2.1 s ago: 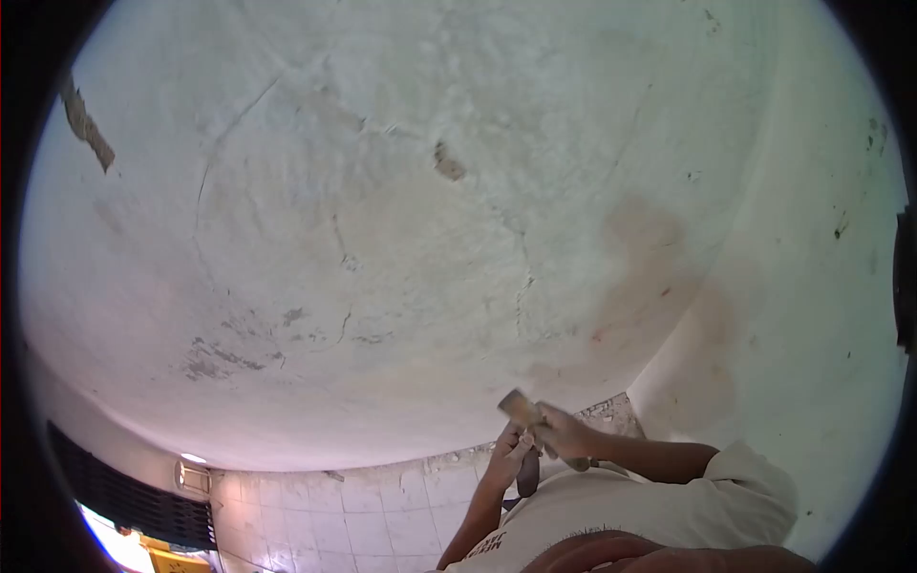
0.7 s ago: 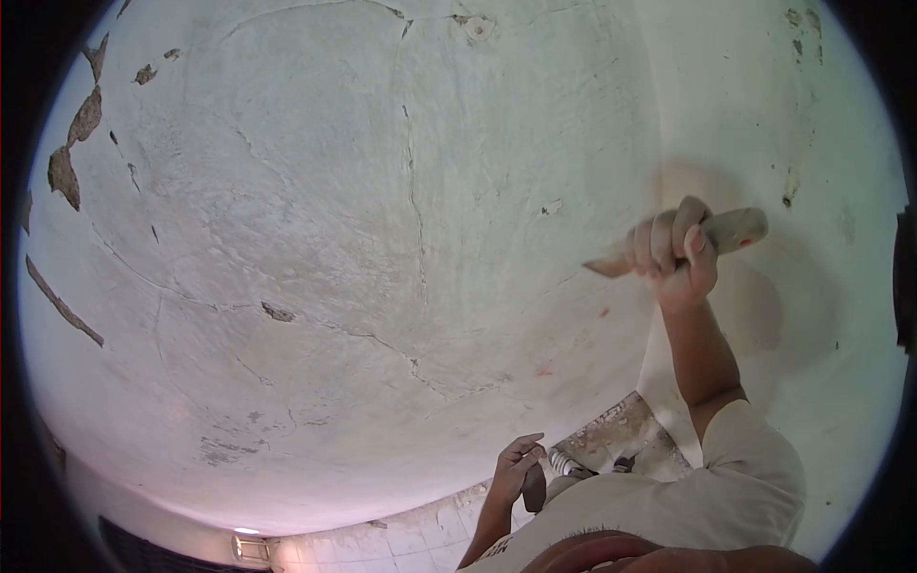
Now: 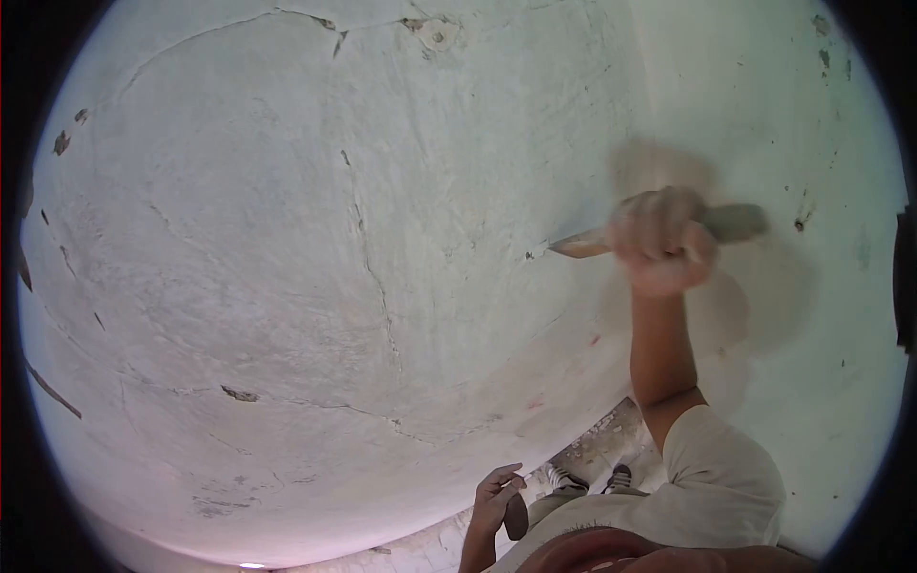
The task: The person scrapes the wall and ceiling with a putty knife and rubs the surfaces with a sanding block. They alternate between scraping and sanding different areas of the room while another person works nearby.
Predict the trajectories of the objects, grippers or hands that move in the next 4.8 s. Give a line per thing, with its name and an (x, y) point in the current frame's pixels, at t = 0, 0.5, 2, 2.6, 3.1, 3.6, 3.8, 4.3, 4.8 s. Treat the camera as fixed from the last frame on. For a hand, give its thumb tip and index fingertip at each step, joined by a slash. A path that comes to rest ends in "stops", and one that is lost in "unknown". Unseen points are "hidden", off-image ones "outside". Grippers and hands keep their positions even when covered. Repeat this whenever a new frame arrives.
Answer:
putty knife with pale green handle: (659, 233) (689, 257) (544, 447) (517, 467) (525, 479) (538, 472) (547, 460) (623, 448) (625, 478)
dark brown sanding pad: (514, 514) (508, 501) (568, 492) (550, 510) (782, 397) hidden hidden hidden (879, 222)
left hand: (518, 482)/(520, 467) (513, 469)/(516, 453) (565, 448)/(561, 435) (535, 467)/(533, 461) (531, 483)/(541, 473) (551, 480)/(561, 478) (560, 458)/(568, 462) (629, 454)/(638, 455) (632, 475)/(634, 487)
right hand: (717, 228)/(687, 247) (757, 273)/(725, 277) (565, 509)/(580, 473) (543, 519)/(548, 501) (776, 423)/(788, 372) unknown

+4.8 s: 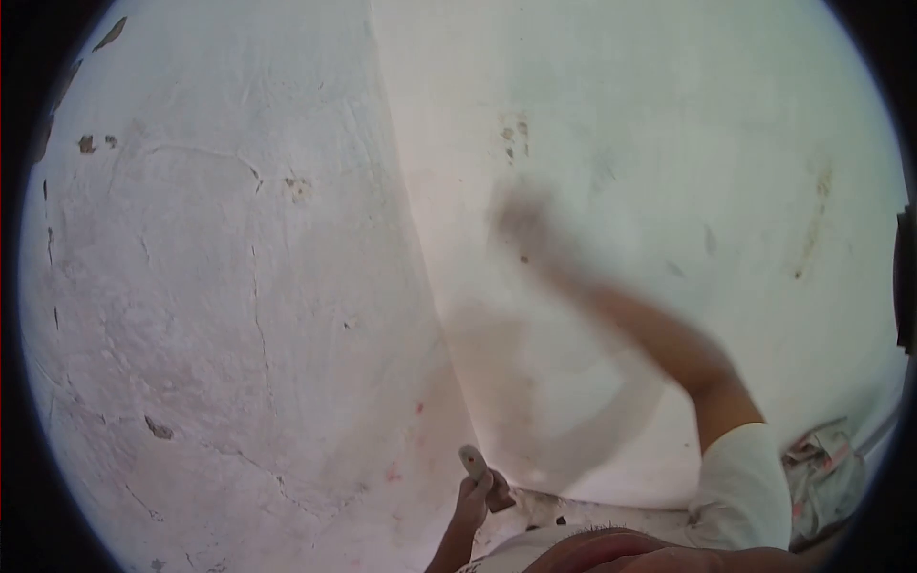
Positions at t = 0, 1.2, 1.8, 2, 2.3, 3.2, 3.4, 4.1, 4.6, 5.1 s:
putty knife with pale green handle: (486, 478) outside (597, 505) (601, 488) (610, 460) (626, 420) (628, 410) (638, 365) (615, 416) (632, 396)
dark brown sanding pad: (519, 215) outside (481, 566) (489, 553) (501, 515) (523, 472) (511, 469) (494, 457) (520, 443) (520, 441)
left hand: (489, 472)/(500, 484) outside (479, 560)/(462, 543) (486, 548)/(466, 528) (495, 513)/(481, 490) (519, 466)/(520, 450) (508, 463)/(510, 446) (491, 452)/(494, 436) (518, 438)/(522, 425) (517, 435)/(522, 422)
right hand: (550, 179)/(552, 162) (550, 571)/(546, 565) (593, 510)/(589, 506) (597, 485)/(591, 487) (607, 449)/(604, 449) (626, 401)/(623, 406) (627, 392)/(624, 401) (637, 351)/(635, 361) (617, 395)/(616, 407) (632, 380)/(630, 391)

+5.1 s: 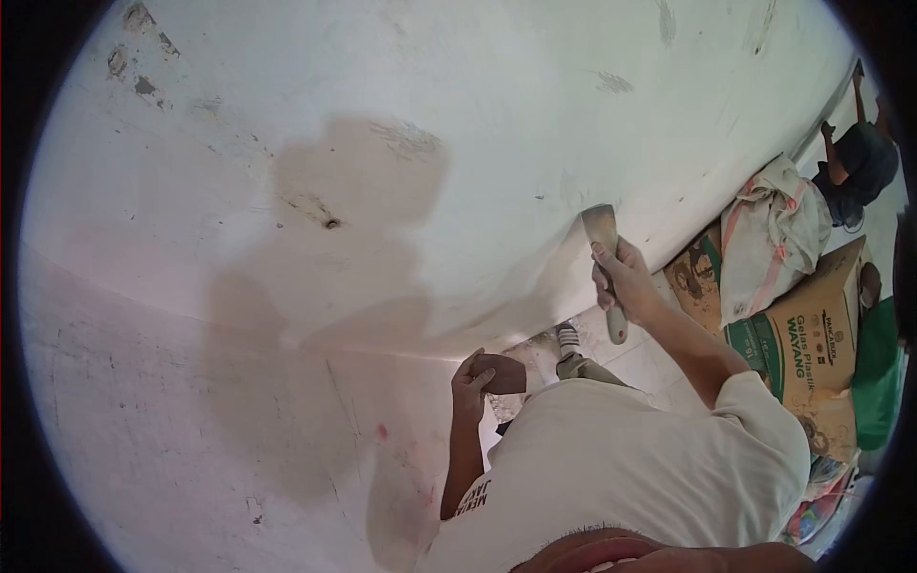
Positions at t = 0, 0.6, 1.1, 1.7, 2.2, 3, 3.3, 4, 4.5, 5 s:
putty knife with pale green handle: (608, 271) (605, 308) (605, 256) (602, 313) (592, 353) (634, 345) (600, 281) (611, 275) (610, 294) (603, 310)
dark brown sanding pad: (500, 374) (499, 390) (499, 412) (495, 414) (536, 441) (589, 408) (553, 383) (502, 385) (489, 384) (508, 388)
left hand: (493, 372)/(483, 350) (492, 388)/(481, 367) (493, 412)/(483, 391) (485, 418)/(483, 397) (535, 396)/(542, 387) (588, 366)/(586, 358) (556, 339)/(557, 332) (509, 344)/(514, 342) (491, 346)/(497, 341) (514, 349)/(521, 348)
right hand: (596, 252)/(598, 263) (591, 280)/(592, 294) (596, 229)/(600, 242) (592, 281)/(596, 294) (580, 342)/(580, 345) (637, 351)/(636, 359) (607, 285)/(604, 299) (613, 273)/(602, 289) (611, 294)/(602, 309) (605, 306)/(598, 322)

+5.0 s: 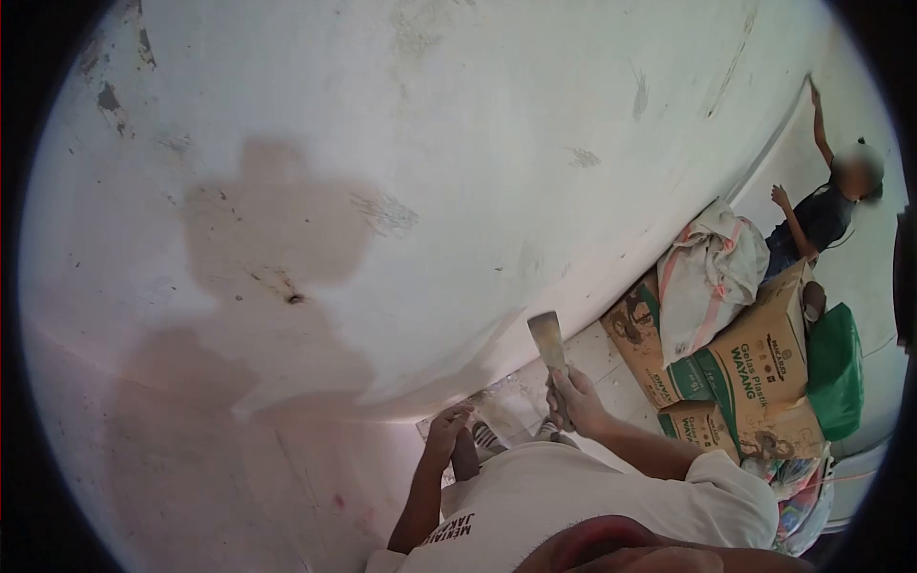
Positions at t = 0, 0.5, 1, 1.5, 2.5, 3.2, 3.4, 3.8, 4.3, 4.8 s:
putty knife with pale green handle: (557, 371) (558, 339) (563, 344) (566, 322) (621, 372) (665, 346) (623, 320) (642, 342) (607, 321) (634, 325)
dark brown sanding pad: (463, 451) (459, 436) (466, 434) (465, 426) (582, 430) (563, 480) (563, 481) (563, 470) (563, 474) (532, 476)
left hand: (465, 413)/(472, 411) (464, 396)/(470, 394) (471, 392)/(479, 392) (473, 379)/(471, 400) (555, 399)/(559, 398) (526, 483)/(519, 466) (524, 487)/(520, 472) (522, 470)/(518, 459) (522, 475)/(520, 462) (492, 468)/(495, 455)
right hand: (560, 367)/(552, 382) (560, 338)/(554, 358) (561, 344)/(558, 361) (565, 325)/(559, 340) (650, 354)/(634, 345) (646, 376)/(667, 348) (606, 359)/(630, 335) (627, 380)/(641, 352) (594, 354)/(584, 348) (602, 354)/(628, 323)

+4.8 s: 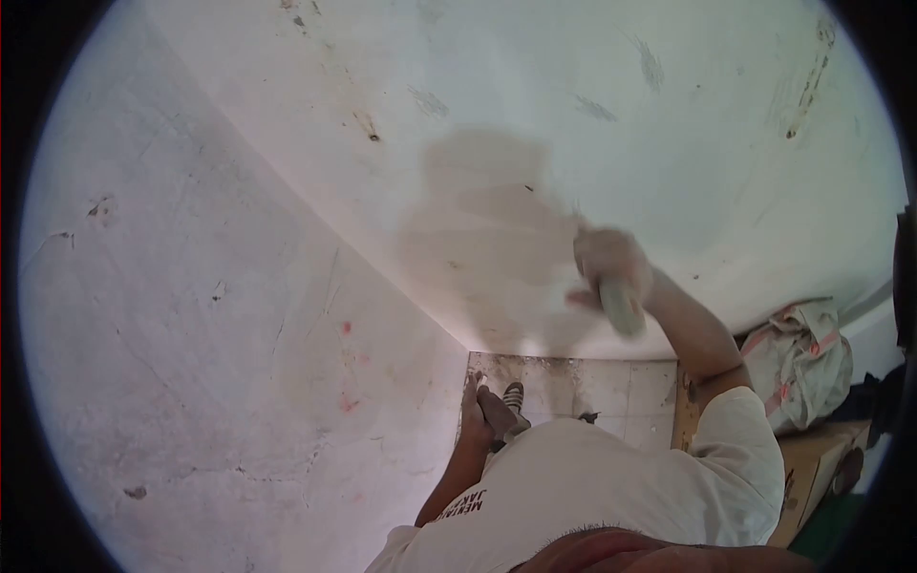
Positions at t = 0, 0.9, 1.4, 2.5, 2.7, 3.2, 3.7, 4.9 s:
putty knife with pale green handle: (605, 276) (610, 302) (575, 341) (570, 327) (585, 257) (568, 304) (577, 282) (555, 340)
dark brown sanding pad: (496, 413) (467, 344) (490, 345) (476, 331) (487, 338) (489, 339) (486, 334) (501, 348)
left hand: (471, 379)/(483, 375) (466, 307)/(479, 311) (501, 307)/(506, 308) (486, 294)/(491, 294) (501, 301)/(506, 301) (514, 309)/(521, 306) (512, 303)/(520, 300) (532, 320)/(525, 334)
right hand: (560, 281)/(600, 271) (624, 345)/(641, 321) (571, 336)/(570, 337) (580, 295)/(574, 310) (592, 233)/(583, 247) (572, 276)/(565, 294) (579, 263)/(573, 278) (586, 356)/(567, 332)

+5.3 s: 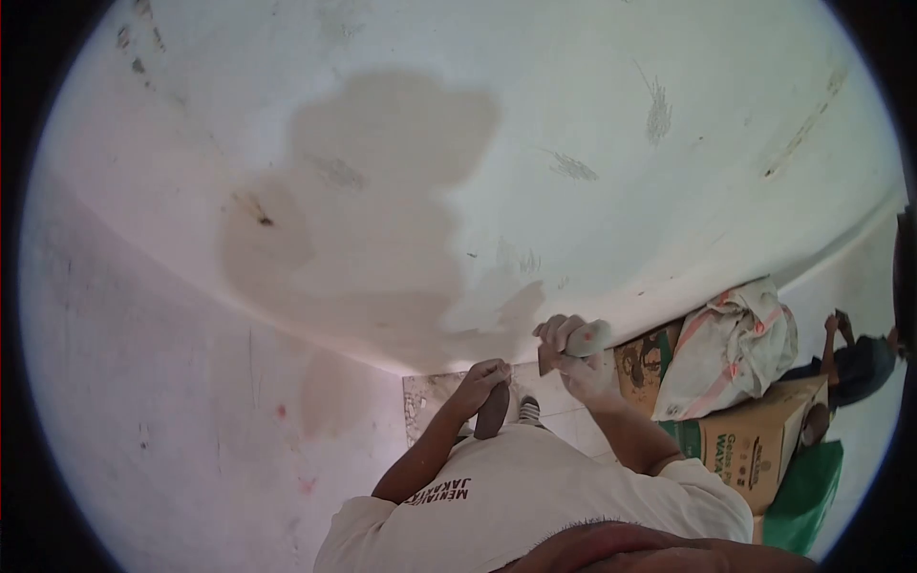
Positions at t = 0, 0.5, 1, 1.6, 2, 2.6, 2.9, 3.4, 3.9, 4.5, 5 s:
putty knife with pale green handle: (573, 345) (597, 350) (589, 321) (598, 343) (598, 354) (527, 412) (534, 383) (563, 390) (550, 336) (540, 373) (551, 329)
dark brown sanding pad: (493, 410) (491, 433) (506, 440) (504, 440) (501, 450) (489, 448) (466, 432) (453, 403) (437, 405) (431, 397) (430, 397)
left hand: (506, 366)/(507, 380) (470, 397)/(474, 385) (475, 407)/(485, 403) (472, 411)/(482, 404) (469, 418)/(479, 410) (463, 410)/(472, 403) (454, 390)/(465, 386) (463, 361)/(475, 361) (448, 361)/(461, 362) (442, 357)/(453, 357) (443, 357)/(454, 358)
right hand: (554, 361)/(564, 349) (573, 379)/(591, 359) (554, 339)/(580, 332) (572, 372)/(597, 364) (566, 372)/(593, 367) (526, 436)/(517, 411) (530, 399)/(536, 374) (556, 420)/(559, 392) (551, 318)/(541, 332) (541, 349)/(535, 364) (547, 312)/(546, 327)

